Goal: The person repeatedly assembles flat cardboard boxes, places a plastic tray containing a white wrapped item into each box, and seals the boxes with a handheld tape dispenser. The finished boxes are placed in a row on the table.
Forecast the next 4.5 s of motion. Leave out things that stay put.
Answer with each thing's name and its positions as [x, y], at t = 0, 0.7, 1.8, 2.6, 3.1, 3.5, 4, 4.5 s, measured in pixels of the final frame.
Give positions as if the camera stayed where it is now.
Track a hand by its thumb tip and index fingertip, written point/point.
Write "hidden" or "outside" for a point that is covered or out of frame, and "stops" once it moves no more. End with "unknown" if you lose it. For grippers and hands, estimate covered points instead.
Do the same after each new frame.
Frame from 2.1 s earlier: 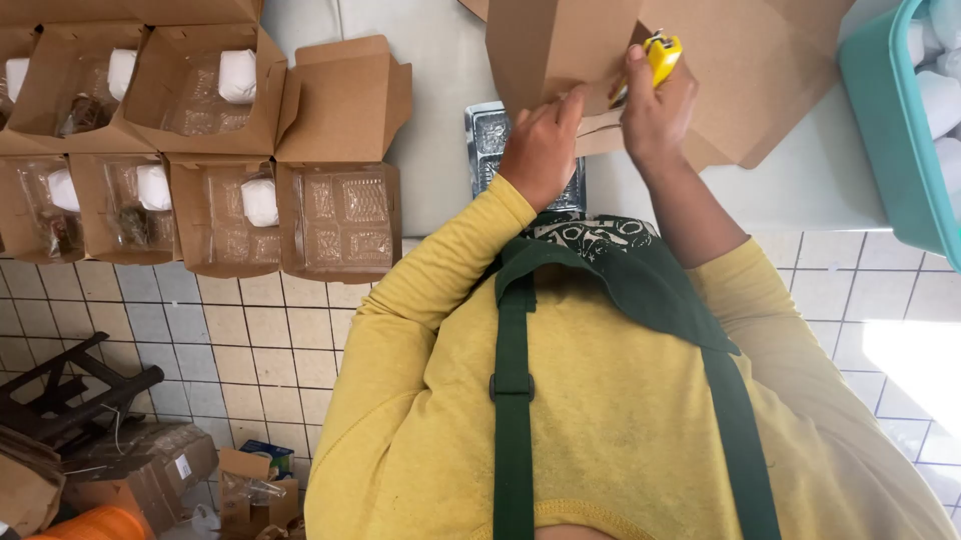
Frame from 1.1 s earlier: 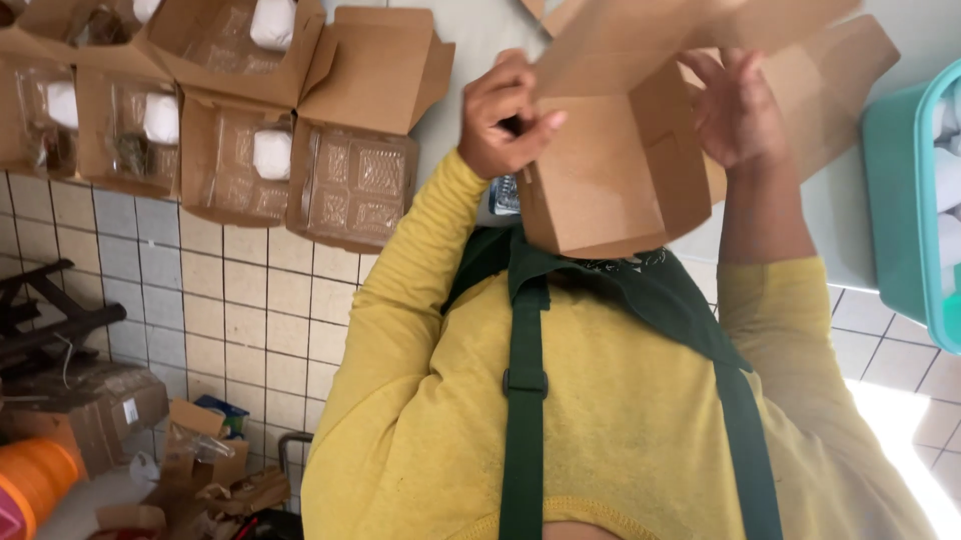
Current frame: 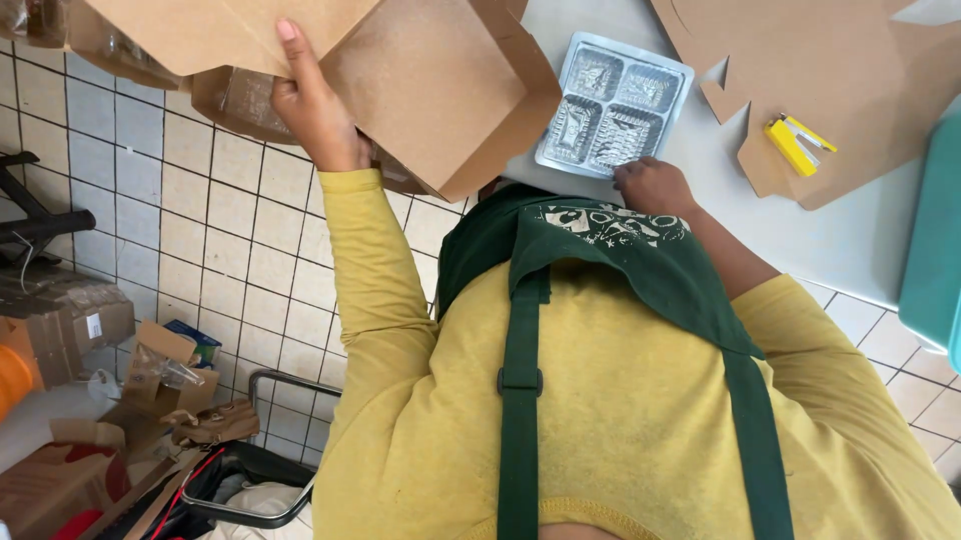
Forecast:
brown cardboard box: [428, 83] [480, 102] [594, 140] [604, 129] outside outside outside [429, 18]
clear plastic tray: [616, 105] [647, 88] [957, 5] [611, 131] outside outside outside [423, 16]
left hand: [282, 33]/[323, 24] [352, 28]/[378, 11] [549, 40]/[559, 44] outside/[567, 26] [421, 23]/outside [430, 53]/[395, 14] [412, 79]/[405, 68] [410, 78]/[395, 55]
right hand: [620, 192]/[626, 185] [634, 171]/[669, 166] outside [757, 26]/outside outside outside outside outside

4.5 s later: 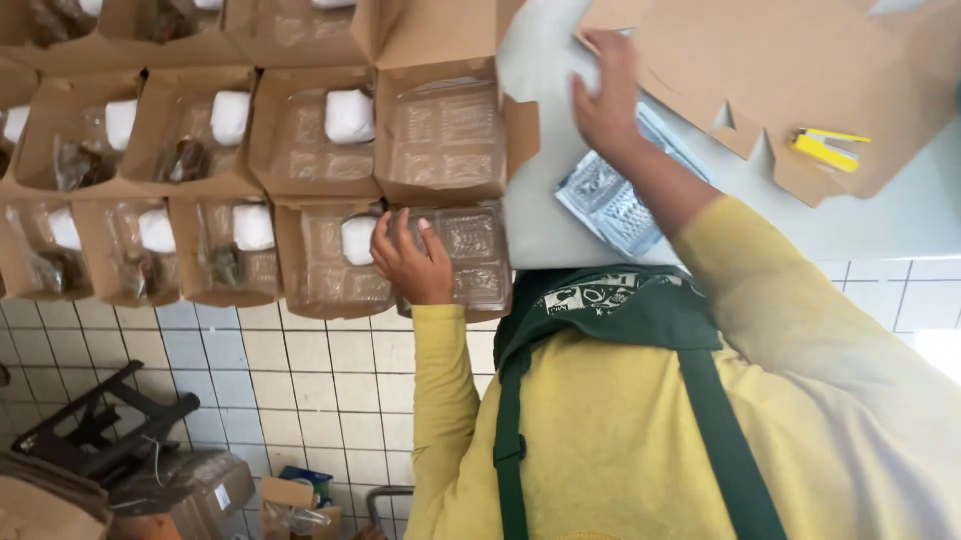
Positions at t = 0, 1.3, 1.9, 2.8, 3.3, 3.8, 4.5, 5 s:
yellow stapler: [827, 148] [827, 148] [827, 148] [827, 148] [827, 148] [827, 148] [827, 148] [604, 311]
white wrapped item: hidden hidden [420, 243] [388, 273] stops
white wrapped item: hidden hidden hidden hidden hidden [380, 159] [382, 207] [382, 207]
brown cardboard box: [781, 67] [781, 67] [781, 67] [781, 67] [781, 67] [781, 67] [781, 67] [689, 171]
left hand: [429, 217]/[412, 203] [351, 317]/[332, 313] [422, 323]/[377, 323] [386, 299]/[330, 316] [362, 357]/[310, 386] [348, 380]/[299, 403] [351, 332]/[334, 327] [563, 186]/[571, 171]
right hand: [590, 72]/[604, 31] [888, 142]/[875, 112] [421, 277]/[413, 232] unknown

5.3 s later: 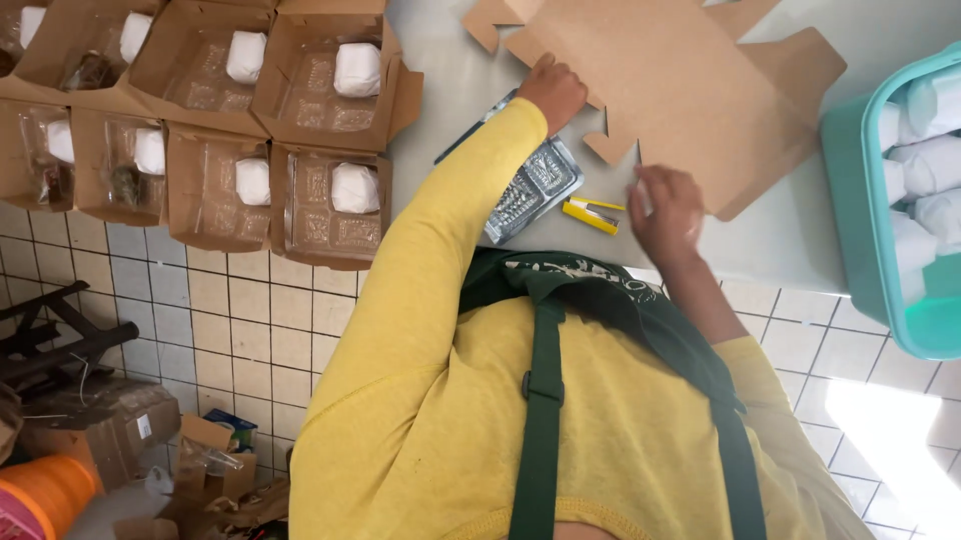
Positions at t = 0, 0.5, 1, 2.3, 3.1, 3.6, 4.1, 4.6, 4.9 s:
brown cardboard box: [668, 90] [646, 77] [638, 61] [612, 81] [613, 77] [633, 93] [646, 103] [611, 98] [612, 98]
left hand: [568, 97]/[568, 99] [599, 99]/[598, 102] [553, 50]/outside [537, 61]/[524, 55] [564, 97]/[562, 86] [541, 104]/[573, 84] [603, 123]/[608, 109] [618, 141]/[617, 135] [619, 136]/[621, 132]
right hand: [622, 198]/[628, 175] [630, 118]/[625, 104] [708, 51]/[716, 60] [568, 119]/[580, 105] [572, 103]/[572, 104] [729, 94]/[765, 71] [709, 97]/[725, 84] [664, 126]/[642, 112] [665, 111]/[651, 100]

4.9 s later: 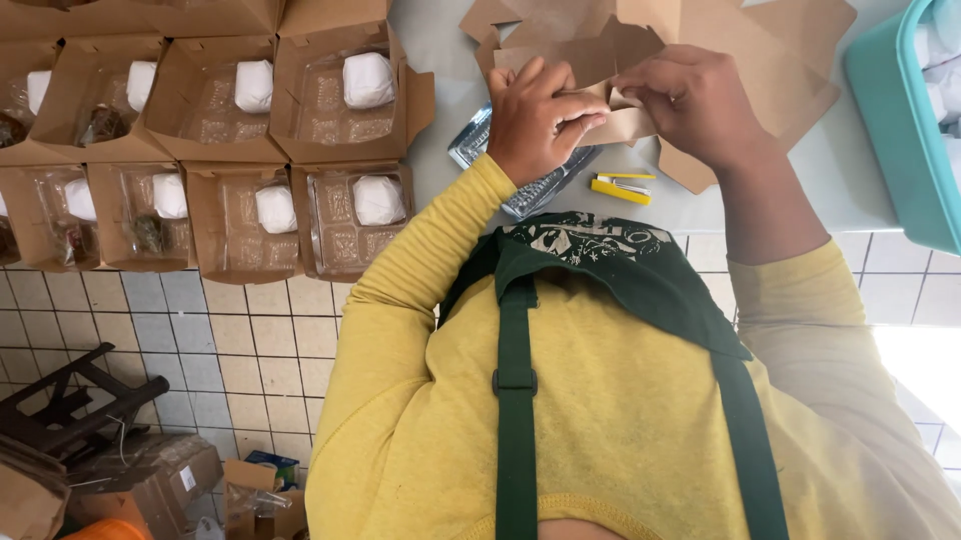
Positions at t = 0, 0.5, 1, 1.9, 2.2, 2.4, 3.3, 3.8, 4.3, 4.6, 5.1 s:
yellow stapler: [622, 186] [603, 193] [706, 56] [663, 69] [741, 104] [700, 136] [730, 139] stops
brown cardboard box: [586, 67] [587, 54] [596, 70] [614, 74] [589, 69] [585, 57] [618, 87] [608, 91] [619, 84] [618, 83] [633, 87]
left hand: [599, 117]/[600, 112] [577, 94]/[581, 50] [615, 127]/[630, 97] [607, 144]/[599, 146] [542, 103]/[536, 103] [497, 101]/[496, 101] [574, 118]/[558, 85] [563, 85]/[541, 96] [571, 114]/[584, 86] [559, 117]/[588, 98] [610, 135]/[605, 131]
right hand: [645, 81]/[628, 73] [613, 220]/[605, 177] [702, 39]/[691, 42] [642, 62]/[641, 77] [718, 115]/[750, 97] [680, 146]/[713, 119] [588, 151]/[599, 113] [600, 137]/[596, 137] [599, 119]/[597, 116] [720, 160]/[730, 142] [666, 119]/[689, 114]

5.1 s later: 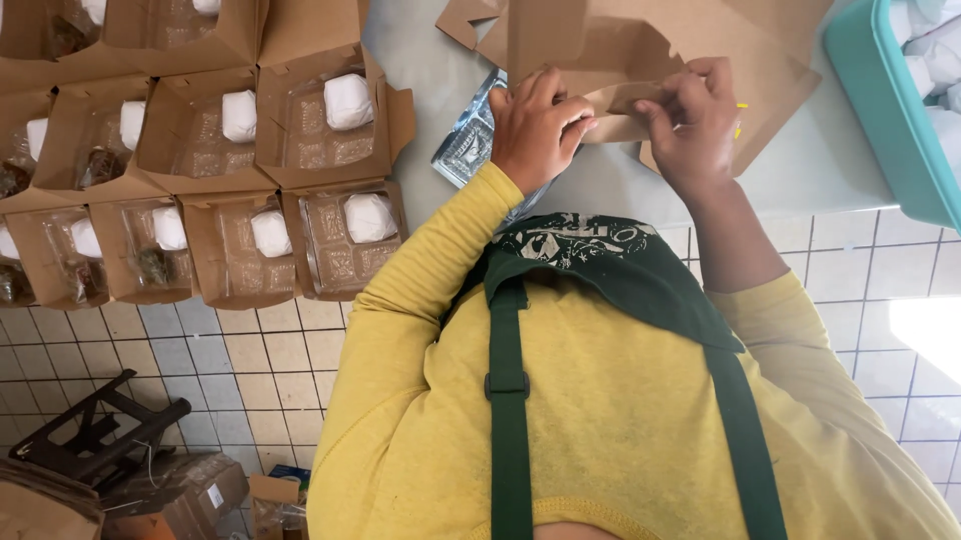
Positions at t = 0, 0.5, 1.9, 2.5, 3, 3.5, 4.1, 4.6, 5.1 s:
yellow stapler: [739, 118] [739, 118] [655, 63] [697, 103] [692, 109] [686, 116] stops
brown cardboard box: [608, 72] [629, 78] [603, 79] [542, 126] [422, 138] [390, 194] [346, 225] [373, 206] [360, 160]
clear plastic tray: hidden hidden hidden hidden hidden hidden [439, 142] [328, 152] [273, 196]
left hand: [590, 124]/[584, 120] [588, 129]/[595, 108] [595, 136]/[613, 96] [477, 98]/[474, 107] [446, 81]/[393, 98] [318, 141]/[347, 146] [228, 276]/[247, 246] [288, 234]/[318, 217] [401, 173]/[426, 160]
right hand: [647, 100]/[669, 93] [673, 100]/[664, 98] [641, 52]/[627, 66] [688, 116]/[711, 88] outside [453, 39]/[443, 58] [570, 173]/[562, 175] [572, 41]/[574, 49] [416, 105]/[426, 112]

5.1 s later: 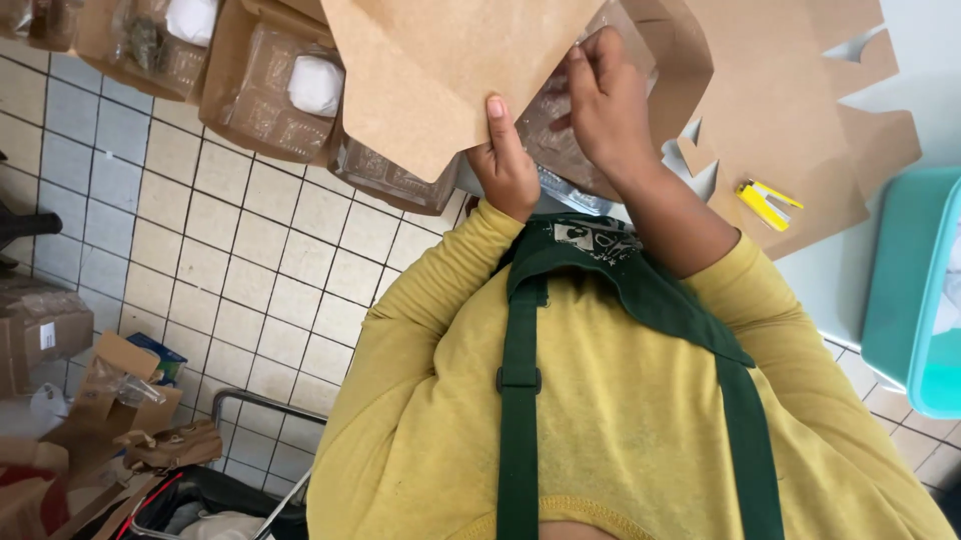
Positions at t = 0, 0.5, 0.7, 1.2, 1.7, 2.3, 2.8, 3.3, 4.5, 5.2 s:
yellow stapler: [767, 204] [767, 204] [767, 204] [767, 204] [767, 204] [767, 204] [725, 211] [740, 228] stops
stack of plastic trays: [574, 192] [574, 192] [574, 192] [574, 192] [574, 192] [574, 192] [523, 112] [492, 110] [610, 171] [610, 171]
brown cardboard box: [586, 98] [565, 101] [549, 105] outside outside outside outside outside hidden hidden
clear plastic tray: [578, 105] [547, 114] [534, 122] outside outside outside outside hidden hidden hidden
flat cardboard box blank: [781, 98] [781, 98] [781, 98] [781, 98] [781, 98] [781, 98] [781, 98] [781, 98] hidden [637, 28]
left hand: [495, 108]/[520, 107] [465, 84]/[495, 108] [515, 81]/[529, 73] [499, 105]/[473, 58] [487, 122]/[464, 76] [547, 170]/[556, 140] [506, 173]/[517, 169] [511, 182]/[515, 166] [549, 75]/outside [525, 33]/[518, 10]
right hand: [571, 50]/[571, 63] [576, 108]/[588, 74] [716, 73]/[711, 71] outside outside [682, 203]/[732, 164] [702, 238]/[731, 206] [630, 155]/[651, 132] unknown

